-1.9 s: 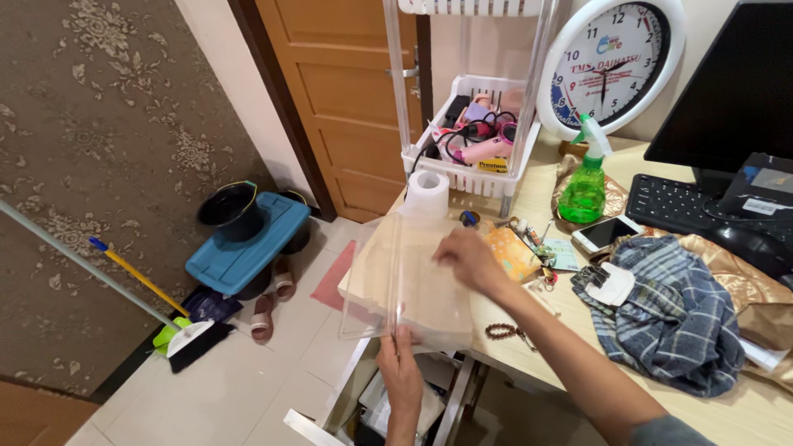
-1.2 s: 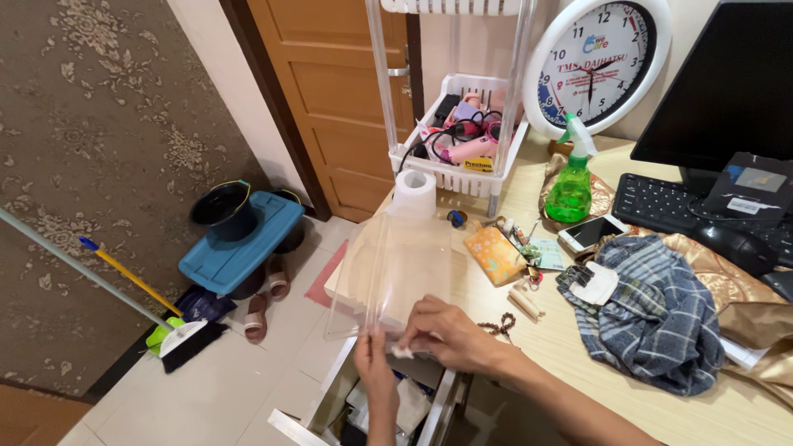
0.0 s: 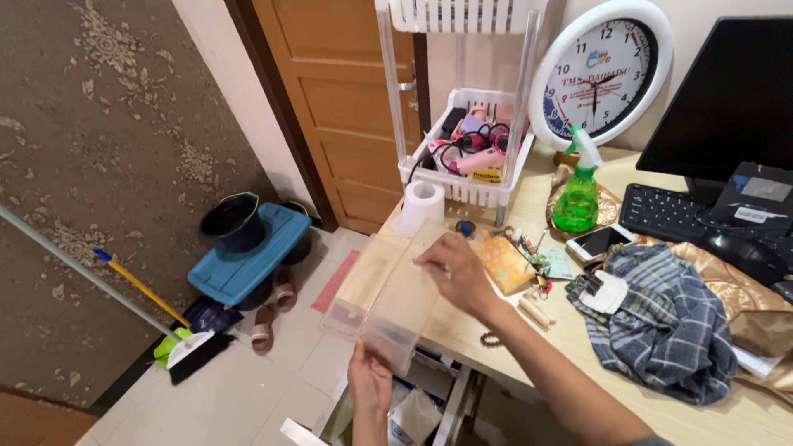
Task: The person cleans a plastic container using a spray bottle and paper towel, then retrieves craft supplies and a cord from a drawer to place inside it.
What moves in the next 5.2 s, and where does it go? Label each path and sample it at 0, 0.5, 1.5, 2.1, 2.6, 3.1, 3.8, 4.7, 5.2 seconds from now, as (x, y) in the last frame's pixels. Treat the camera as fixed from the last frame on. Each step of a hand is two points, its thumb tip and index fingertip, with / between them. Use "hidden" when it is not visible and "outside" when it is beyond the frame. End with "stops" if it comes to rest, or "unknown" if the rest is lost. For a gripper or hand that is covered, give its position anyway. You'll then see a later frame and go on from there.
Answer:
clear plastic hinged container: (392, 295) (390, 291) (383, 281) (383, 283) (389, 281) (405, 274) (399, 276) (394, 275) (391, 274)
small crumpled paper towel: (418, 264) (415, 256) (405, 275) (409, 255) (418, 260) (443, 235) (431, 241) (421, 247) (416, 251)
left hand: (355, 337)/(369, 333) (363, 329)/(342, 311) (428, 310)/(398, 275) (429, 313)/(400, 276) (437, 315)/(409, 277) (443, 317)/(414, 277) (441, 318)/(416, 278) (434, 313)/(408, 274) (434, 308)/(405, 272)
right hand: (429, 269)/(424, 264) (424, 257)/(422, 255) (412, 279)/(419, 281) (414, 260)/(419, 259) (426, 264)/(424, 260) (447, 239)/(447, 232) (432, 242)/(434, 240) (431, 257)/(422, 253) (425, 254)/(422, 253)

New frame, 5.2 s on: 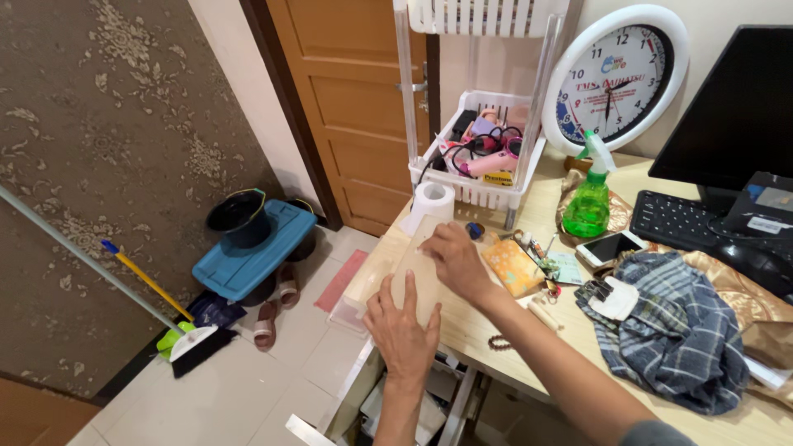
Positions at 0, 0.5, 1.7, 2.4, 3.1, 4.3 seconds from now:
small crumpled paper towel: (420, 250) (440, 248) (426, 232) hidden hidden (373, 286)
left hand: (438, 308)/(409, 270) (440, 309)/(410, 272) (428, 312)/(387, 268) (426, 314)/(386, 266) (427, 316)/(380, 266) (411, 311)/(349, 265)
right hand: (429, 253)/(426, 252) (445, 251)/(452, 246) (427, 233)/(433, 229) (440, 241)/(435, 241) (427, 284)/(418, 281) (385, 289)/(384, 289)

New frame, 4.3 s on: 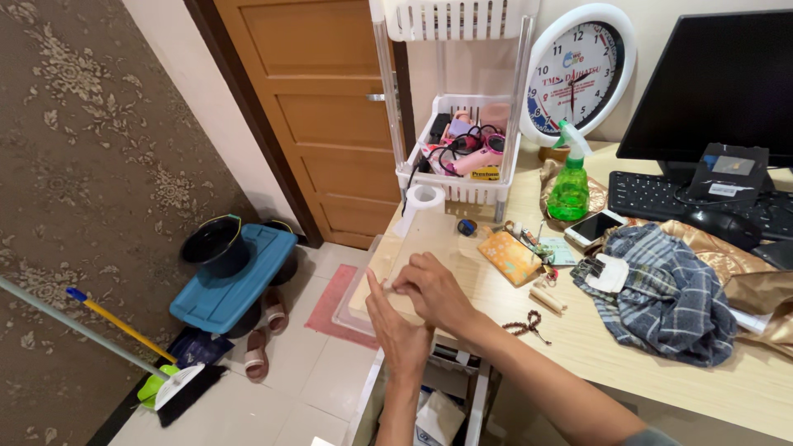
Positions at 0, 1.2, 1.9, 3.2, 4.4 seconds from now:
clear plastic hinged container: (403, 260) (403, 274) (396, 269) (398, 275) (394, 286)
small crumpled paper towel: (392, 286) (409, 308) (416, 262) (434, 273) (419, 291)
left hand: (431, 306)/(367, 269) (433, 305)/(370, 271) (435, 307)/(379, 266) (441, 306)/(383, 266) (421, 283)/(416, 281)
right hand: (403, 288)/(403, 288) (419, 305)/(418, 303) (431, 258)/(432, 258) (448, 267)/(445, 259) (446, 281)/(451, 276)

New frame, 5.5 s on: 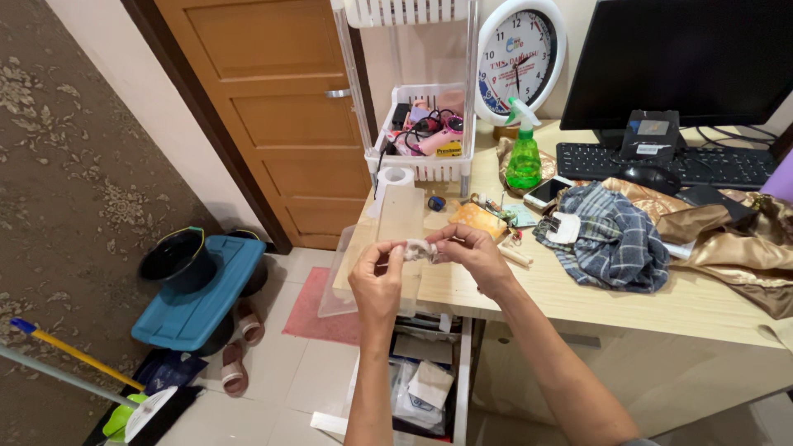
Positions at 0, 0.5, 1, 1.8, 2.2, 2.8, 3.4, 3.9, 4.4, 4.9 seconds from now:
clear plastic hinged container: (382, 243) (382, 243) (387, 241) (379, 232) (386, 233) (396, 227) (393, 222) (370, 215) (357, 212) (377, 219)
small crumpled paper towel: (419, 250) (428, 249) (398, 240) (396, 245) (452, 257) stops
green spray bottle: (524, 159) (524, 159) (524, 159) (524, 159) (524, 159) (524, 159) (529, 138) (522, 213) (493, 269) (515, 226)
left hand: (396, 248)/(400, 244) (423, 268)/(405, 238) (428, 269)/(365, 238) (415, 263)/(351, 237) (429, 264)/(361, 238) (436, 253)/(365, 239) (424, 256)/(363, 231) (402, 255)/(352, 225) (378, 273)/(345, 224) (400, 266)/(345, 233)
right hand: (441, 245)/(433, 242) (439, 248)/(438, 236) (410, 250)/(402, 239) (404, 249)/(399, 246) (464, 252)/(455, 245) (517, 152)/(545, 122) (517, 123)/(523, 96) (495, 203)/(471, 160) (460, 264)/(438, 230) (490, 214)/(481, 181)

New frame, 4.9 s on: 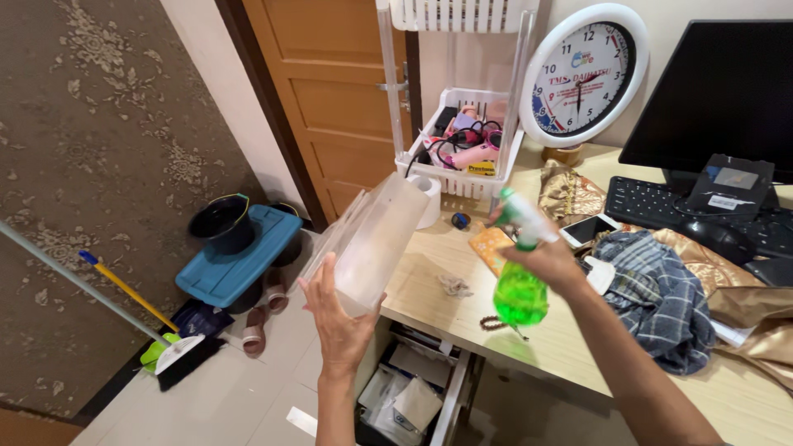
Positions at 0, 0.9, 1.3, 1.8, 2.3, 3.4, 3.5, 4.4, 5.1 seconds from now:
clear plastic hinged container: (369, 243) (396, 243) (392, 247) (383, 250) (377, 250) (372, 253) (374, 251) (379, 248) (381, 251)
small crumpled paper towel: (455, 285) (455, 285) (455, 285) (449, 291) (399, 259) (404, 201) (405, 197) (413, 240) (411, 218)
green spray bottle: (522, 278) (530, 194) stops
left hand: (384, 296)/(328, 254) (420, 292)/(358, 258) (417, 292)/(358, 257) (410, 295)/(356, 258) (407, 297)/(361, 261) (403, 298)/(360, 263) (404, 298)/(361, 262) (407, 302)/(369, 261) (407, 303)/(367, 262)
right hand: (496, 258)/(493, 219) (509, 175)/(536, 143) (550, 181)/(575, 166) (454, 297)/(447, 288) (409, 267)/(400, 258) (402, 224)/(396, 223) (403, 201)/(403, 197) (418, 242)/(413, 238) (413, 222)/(409, 215)

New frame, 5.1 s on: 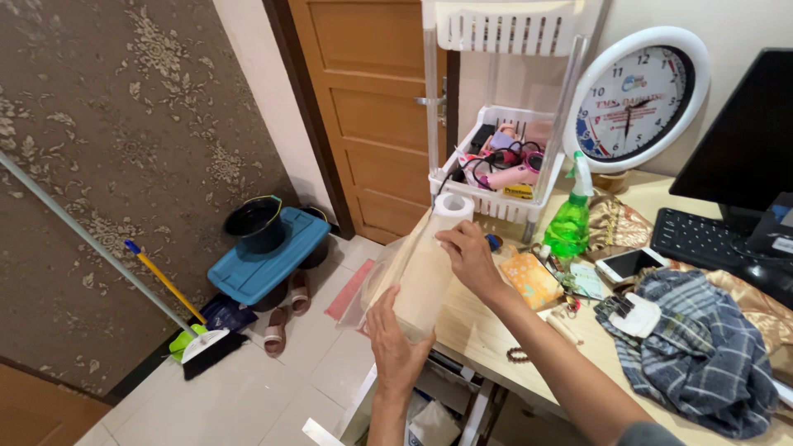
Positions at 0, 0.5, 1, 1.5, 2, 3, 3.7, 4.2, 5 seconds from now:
clear plastic hinged container: (409, 274) (408, 272) (402, 272) (404, 272) (408, 277) (379, 270) (412, 276) (437, 268) (466, 269)
small crumpled paper towel: (441, 240) (418, 267) (428, 252) (437, 239) (445, 216) (461, 208) (446, 204) (568, 226) (488, 273)
left hand: (432, 330)/(394, 285) (431, 325)/(391, 281) (425, 322)/(383, 283) (430, 323)/(387, 282) (432, 329)/(391, 286) (347, 304)/(312, 282) (387, 309)/(355, 286) (344, 313)/(377, 293) (369, 306)/(411, 294)
right hand: (443, 244)/(439, 237) (427, 274)/(420, 270) (416, 282)/(412, 279) (441, 240)/(438, 237) (446, 226)/(445, 222) (472, 218)/(471, 208) (449, 207)/(450, 201) (568, 231)/(571, 222) (484, 279)/(482, 266)

